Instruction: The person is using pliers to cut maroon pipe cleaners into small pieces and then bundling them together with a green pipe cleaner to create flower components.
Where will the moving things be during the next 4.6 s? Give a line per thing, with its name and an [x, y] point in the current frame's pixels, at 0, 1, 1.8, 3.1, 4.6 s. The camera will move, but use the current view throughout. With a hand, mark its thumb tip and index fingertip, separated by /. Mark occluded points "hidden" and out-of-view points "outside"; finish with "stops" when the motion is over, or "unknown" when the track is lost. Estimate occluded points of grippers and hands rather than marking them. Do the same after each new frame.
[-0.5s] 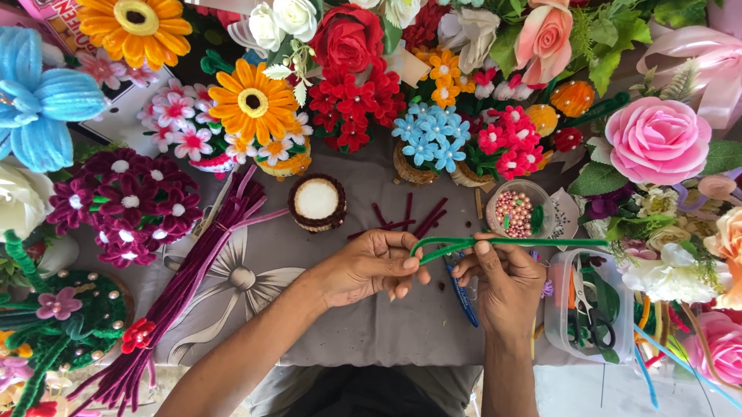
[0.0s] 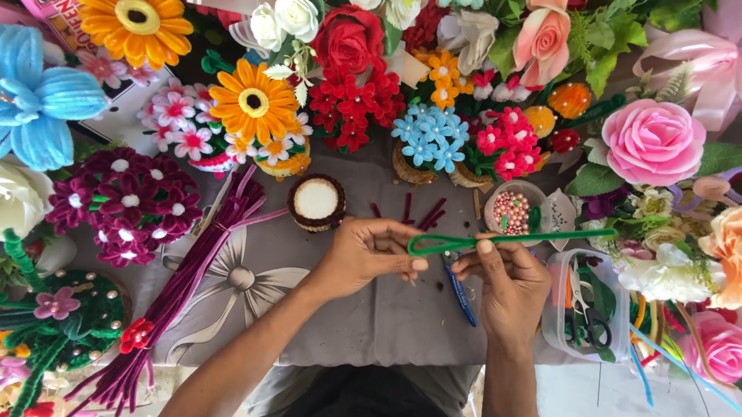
green pipe cleaner: [506, 239] [508, 227] [452, 251] [433, 239] [417, 239]
left hand: [423, 270]/[426, 240] [418, 262]/[424, 243] [428, 266]/[433, 269] [420, 256]/[423, 263] [415, 244]/[414, 243]
right hand: [485, 244]/[478, 238] [471, 237]/[466, 230] [429, 263]/[425, 261] [431, 245]/[432, 243] [423, 240]/[426, 230]

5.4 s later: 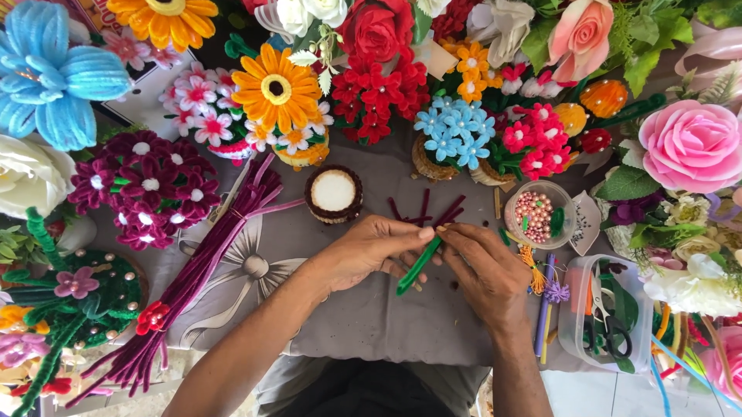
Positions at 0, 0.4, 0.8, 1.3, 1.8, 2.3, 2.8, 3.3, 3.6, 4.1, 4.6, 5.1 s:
green pipe cleaner: [422, 262] [414, 261] [410, 257] [421, 242] [421, 252] [420, 254] [417, 256] [447, 234] [449, 232] [446, 228] [445, 226] [433, 225]
left hand: [433, 239]/[443, 241] [430, 248]/[438, 238] [431, 249]/[439, 235] [430, 239]/[442, 225] [430, 252]/[444, 241] [428, 252]/[445, 242] [428, 254]/[441, 244] [428, 243]/[435, 223] [433, 232]/[436, 215] [420, 225]/[432, 213] [421, 229]/[433, 205] [421, 225]/[430, 204]
right hand: [445, 238]/[439, 234] [447, 239]/[437, 234] [446, 240]/[436, 230] [457, 231]/[452, 215] [454, 241]/[445, 229] [451, 242]/[445, 233] [448, 248]/[446, 238] [484, 239]/[483, 228] [483, 253]/[485, 240] [476, 255]/[478, 230] [470, 253]/[475, 234] [453, 253]/[461, 239]

